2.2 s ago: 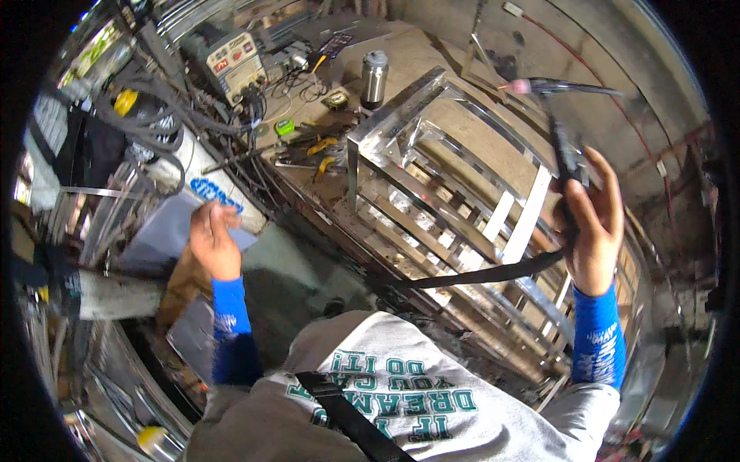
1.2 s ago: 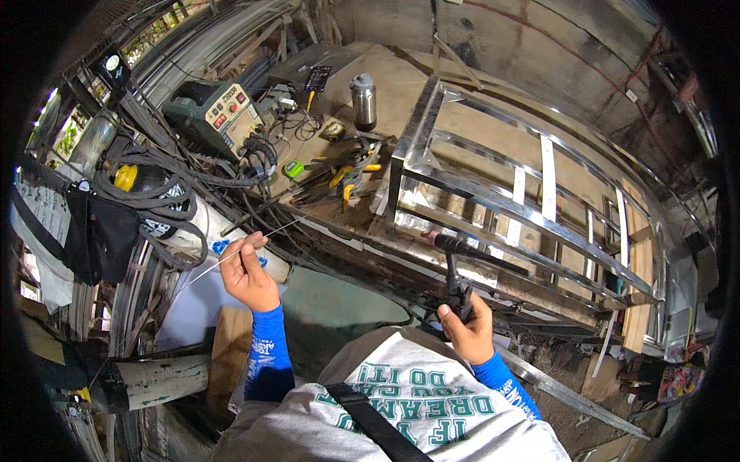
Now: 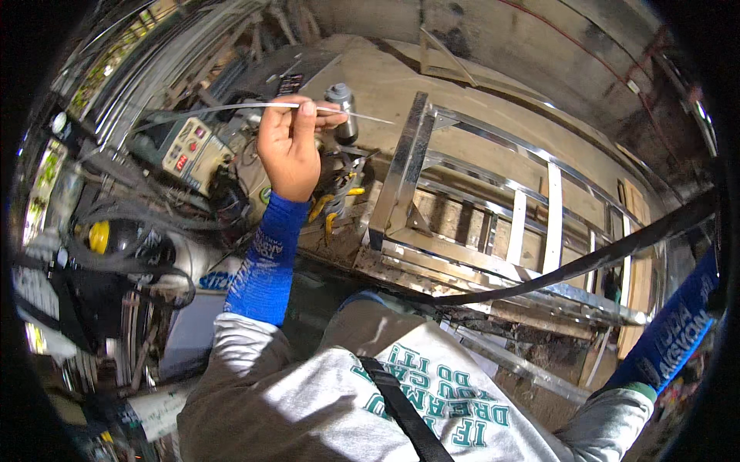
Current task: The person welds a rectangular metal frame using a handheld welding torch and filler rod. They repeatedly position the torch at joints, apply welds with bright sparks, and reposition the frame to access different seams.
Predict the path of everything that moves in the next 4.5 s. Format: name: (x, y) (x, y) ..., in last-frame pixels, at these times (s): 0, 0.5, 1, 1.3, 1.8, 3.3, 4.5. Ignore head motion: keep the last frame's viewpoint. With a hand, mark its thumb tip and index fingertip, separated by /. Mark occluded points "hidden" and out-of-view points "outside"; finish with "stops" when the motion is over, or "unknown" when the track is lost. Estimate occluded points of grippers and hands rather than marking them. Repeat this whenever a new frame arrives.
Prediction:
black TIG welding torch with pink nozzle: hidden (549, 130) (520, 159) (510, 162) (531, 153) (510, 153) (514, 156)
thin metal filler rod: (264, 105) (356, 68) (357, 69) (354, 72) (355, 67) (376, 72) (379, 74)
left hand: (307, 103)/(308, 100) (399, 82)/(390, 79) (410, 91)/(402, 89) stops

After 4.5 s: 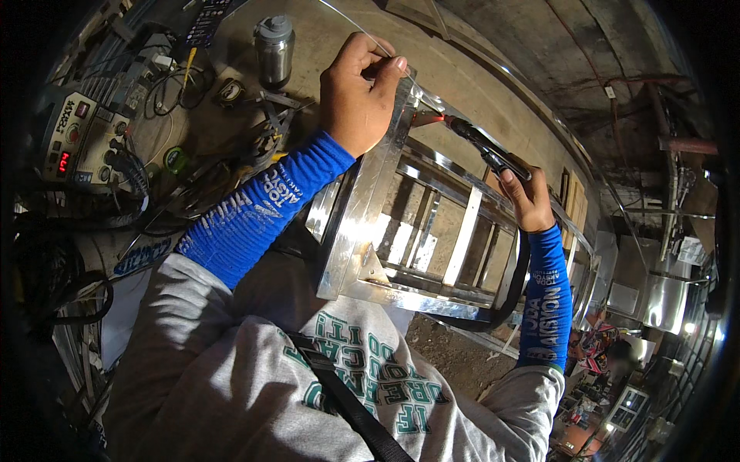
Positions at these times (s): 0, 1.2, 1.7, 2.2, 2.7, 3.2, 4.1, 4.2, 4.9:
right hand: (502, 173)/(503, 161) (498, 172)/(499, 160) (500, 167)/(498, 159) (497, 168)/(500, 166) (494, 165)/(487, 167) (498, 168)/(500, 163) (499, 168)/(493, 166) (500, 168)/(495, 164) (498, 161)/(494, 181)

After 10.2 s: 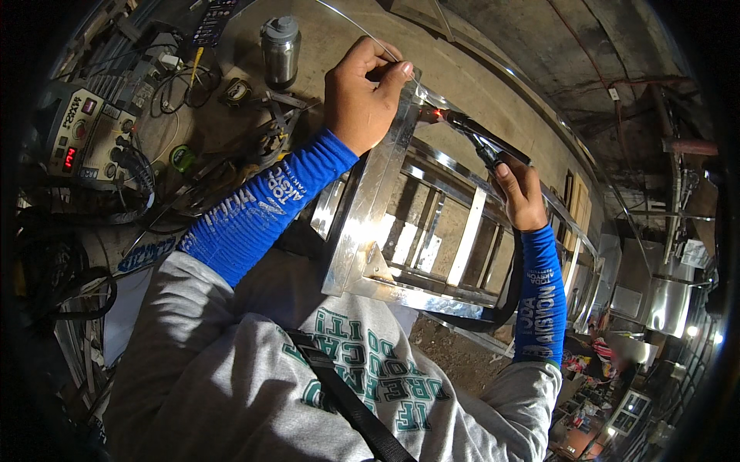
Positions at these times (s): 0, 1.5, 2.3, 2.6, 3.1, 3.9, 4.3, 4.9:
right hand: (495, 162)/(495, 182) (494, 162)/(493, 182) (494, 161)/(492, 179) (492, 161)/(491, 179) (491, 159)/(491, 181) (493, 161)/(488, 168) (489, 160)/(488, 172) (502, 162)/(490, 157)

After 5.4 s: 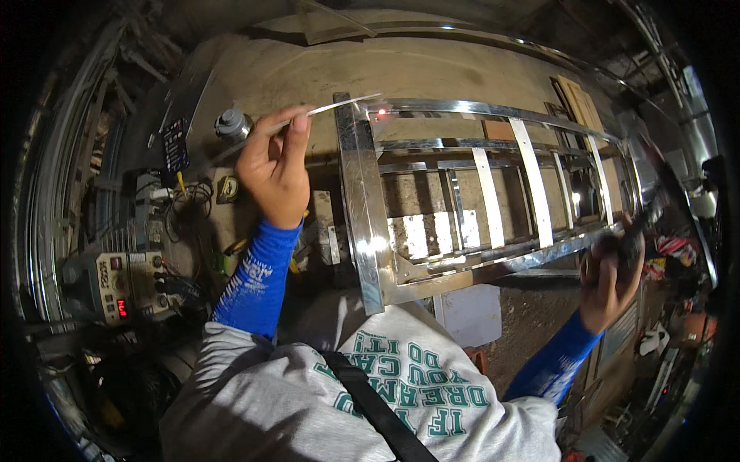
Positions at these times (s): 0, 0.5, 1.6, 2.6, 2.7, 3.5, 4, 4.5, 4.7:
black TIG welding torch with pink nozzle: (638, 225) (582, 360) (578, 377) (586, 370) (585, 366) (510, 353) (511, 314) (459, 259) (456, 234)
thin metal filler rod: (289, 120) (305, 128) (552, 349) (570, 313) (567, 308) (464, 359) (390, 330) (301, 421) (341, 412)
left hand: (299, 120)/(296, 108) (311, 127)/(310, 118) (536, 325)/(536, 318) (506, 350)/(498, 344) (509, 358)/(518, 339) (445, 341)/(430, 336) (409, 323)/(396, 329) (332, 371)/(334, 355) (351, 385)/(353, 370)
right hand: (609, 254)/(631, 215) (572, 362)/(580, 337) (565, 393)/(562, 366) (567, 381)/(565, 372) (564, 378)/(563, 368) (498, 364)/(492, 361) (504, 331)/(503, 327) (464, 272)/(477, 243) (460, 245)/(470, 219)

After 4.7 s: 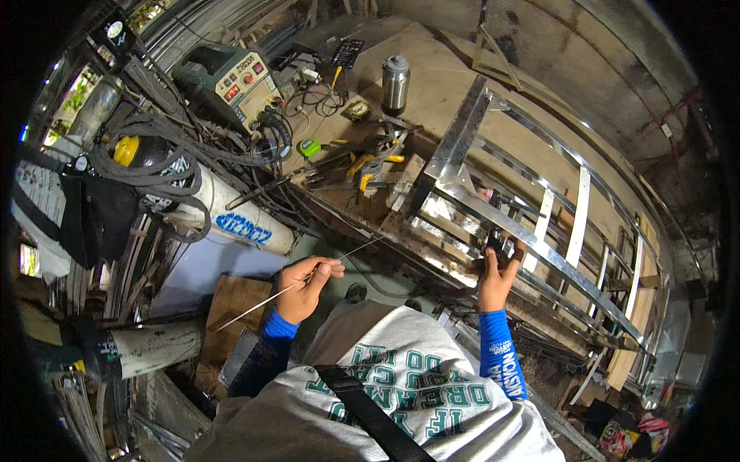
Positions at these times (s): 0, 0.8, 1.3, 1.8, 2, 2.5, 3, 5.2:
black TIG welding torch with pink nozzle: (494, 240) (479, 218) (468, 210) (463, 216) (463, 215) (458, 216) stops
thin metal filler rod: (295, 284) (364, 313) (371, 314) (376, 321) stops
left hand: (327, 264)/(337, 263) (383, 279)/(396, 261) (403, 258)/(411, 242) (413, 259)/(414, 243) stops
right hand: (491, 249)/(511, 238) (474, 237)/(485, 223) (466, 232)/(481, 212) (462, 242)/(474, 214) (457, 242)/(474, 217) (450, 243)/(470, 222) (448, 244)/(465, 220) (455, 246)/(470, 217)

